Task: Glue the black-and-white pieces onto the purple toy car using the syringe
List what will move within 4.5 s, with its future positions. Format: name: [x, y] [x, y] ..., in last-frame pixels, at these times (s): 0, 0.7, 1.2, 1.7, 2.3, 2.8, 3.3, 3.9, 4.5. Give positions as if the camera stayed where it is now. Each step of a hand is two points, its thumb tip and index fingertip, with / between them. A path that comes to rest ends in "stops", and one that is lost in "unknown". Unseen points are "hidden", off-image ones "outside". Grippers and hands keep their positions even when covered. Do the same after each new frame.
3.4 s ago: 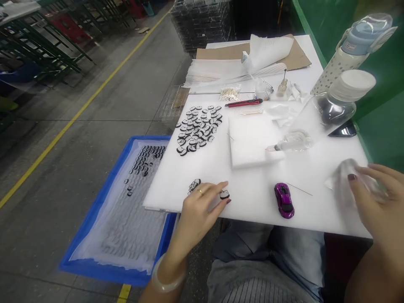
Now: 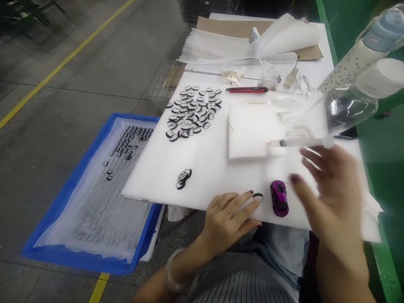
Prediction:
clear glue syringe: [303, 142] [313, 170] [281, 191] [312, 211] [306, 212] [304, 220] [333, 184] [282, 152] [282, 152]
white foam block: [256, 130] [241, 140] stops
left hand: [263, 219]/[259, 203] [267, 221]/[261, 202] [267, 219]/[261, 201] [268, 219]/[261, 201] [269, 219]/[259, 201] [266, 215]/[258, 204] [268, 217]/[261, 201] [252, 203]/[254, 196] [253, 209]/[260, 210]

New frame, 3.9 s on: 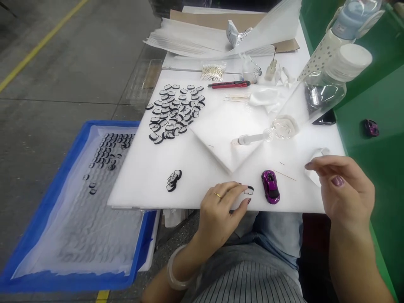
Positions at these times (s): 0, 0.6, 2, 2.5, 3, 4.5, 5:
left hand: [245, 195]/[246, 188] [246, 200]/[252, 200] [243, 198]/[245, 192] [244, 198]/[243, 194] [244, 198]/[246, 193] [256, 191]/[260, 197] [261, 195]/[265, 199]
right hand: [325, 172]/[317, 161] [284, 173]/[281, 175] [252, 185]/[253, 189] [252, 184]/[254, 188] [257, 182]/[254, 181] [311, 207]/[309, 204] [330, 160]/[327, 154]

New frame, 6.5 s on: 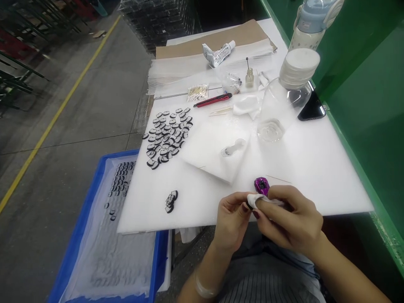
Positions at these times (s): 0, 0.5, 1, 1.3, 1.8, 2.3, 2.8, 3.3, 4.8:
purple toy car: [262, 188] [262, 188] [262, 188] [262, 188] [262, 188] [265, 193] [264, 194] [262, 191] outside
white wiping cloth: [258, 201] [267, 201] [262, 198] [291, 204] [297, 197] [284, 197] [282, 197] [274, 200] [325, 162]
black-and-white window piece: [247, 205] [252, 205] [252, 207] [257, 206] [269, 203] [268, 200] [268, 201] hidden hidden
left hand: [253, 207]/[254, 196] [251, 208]/[252, 197] [254, 209]/[253, 198] [256, 208]/[256, 200] [267, 209]/[272, 200] [267, 204]/[269, 194] [261, 200]/[265, 192] [267, 208]/[269, 185] [247, 197]/[247, 182]
right hand: [263, 209]/[257, 205] [272, 208]/[266, 204] [271, 206]/[265, 203] [293, 209]/[288, 211] [289, 197]/[288, 200] [279, 199]/[278, 200] [276, 199]/[278, 204] [279, 208]/[274, 203] outside

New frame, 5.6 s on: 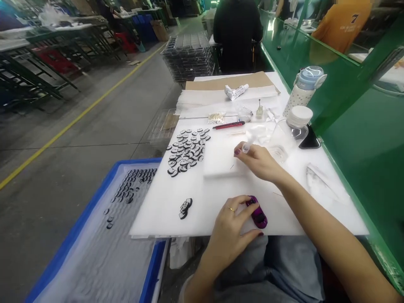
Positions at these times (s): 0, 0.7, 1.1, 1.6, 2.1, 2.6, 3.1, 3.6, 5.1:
purple toy car: [257, 212] [256, 212] [256, 212] [259, 216] [258, 218] [259, 218] [259, 218] [258, 218] [264, 221]
clear glue syringe: [245, 150] [247, 155] [252, 154] [276, 151] [299, 198] [296, 200] [296, 205] [301, 223] [292, 161]
left hand: [262, 231]/[261, 208] [218, 154]/[218, 156] [237, 194]/[232, 179] [261, 227]/[260, 202] [263, 232]/[261, 204] [264, 231]/[261, 205] stops
right hand: [235, 149]/[236, 157] [237, 158]/[239, 166] [241, 156]/[245, 166] [258, 165]/[252, 173] [329, 192]/[301, 217] [291, 200]/[298, 221] [284, 210]/[297, 223] [283, 221]/[299, 237] [268, 154]/[249, 167]

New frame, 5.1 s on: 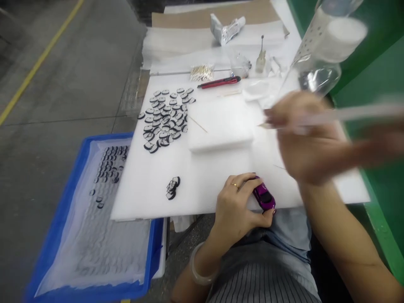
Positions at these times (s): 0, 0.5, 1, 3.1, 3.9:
purple toy car: [263, 195] [256, 182] stops
clear glue syringe: [328, 118] [276, 123] stops
white wiping cloth: hidden [325, 157] [324, 196] outside outside
clear bottle with white cap: [319, 67] [319, 67] [319, 67] outside [348, 78]
left hand: [265, 206]/[262, 182] [260, 199]/[261, 177] [257, 205]/[256, 185] [224, 183]/[225, 178] [227, 177]/[220, 170]
right hand: [287, 106]/[250, 133] [333, 135]/[332, 133] [340, 165]/[328, 174] outside outside

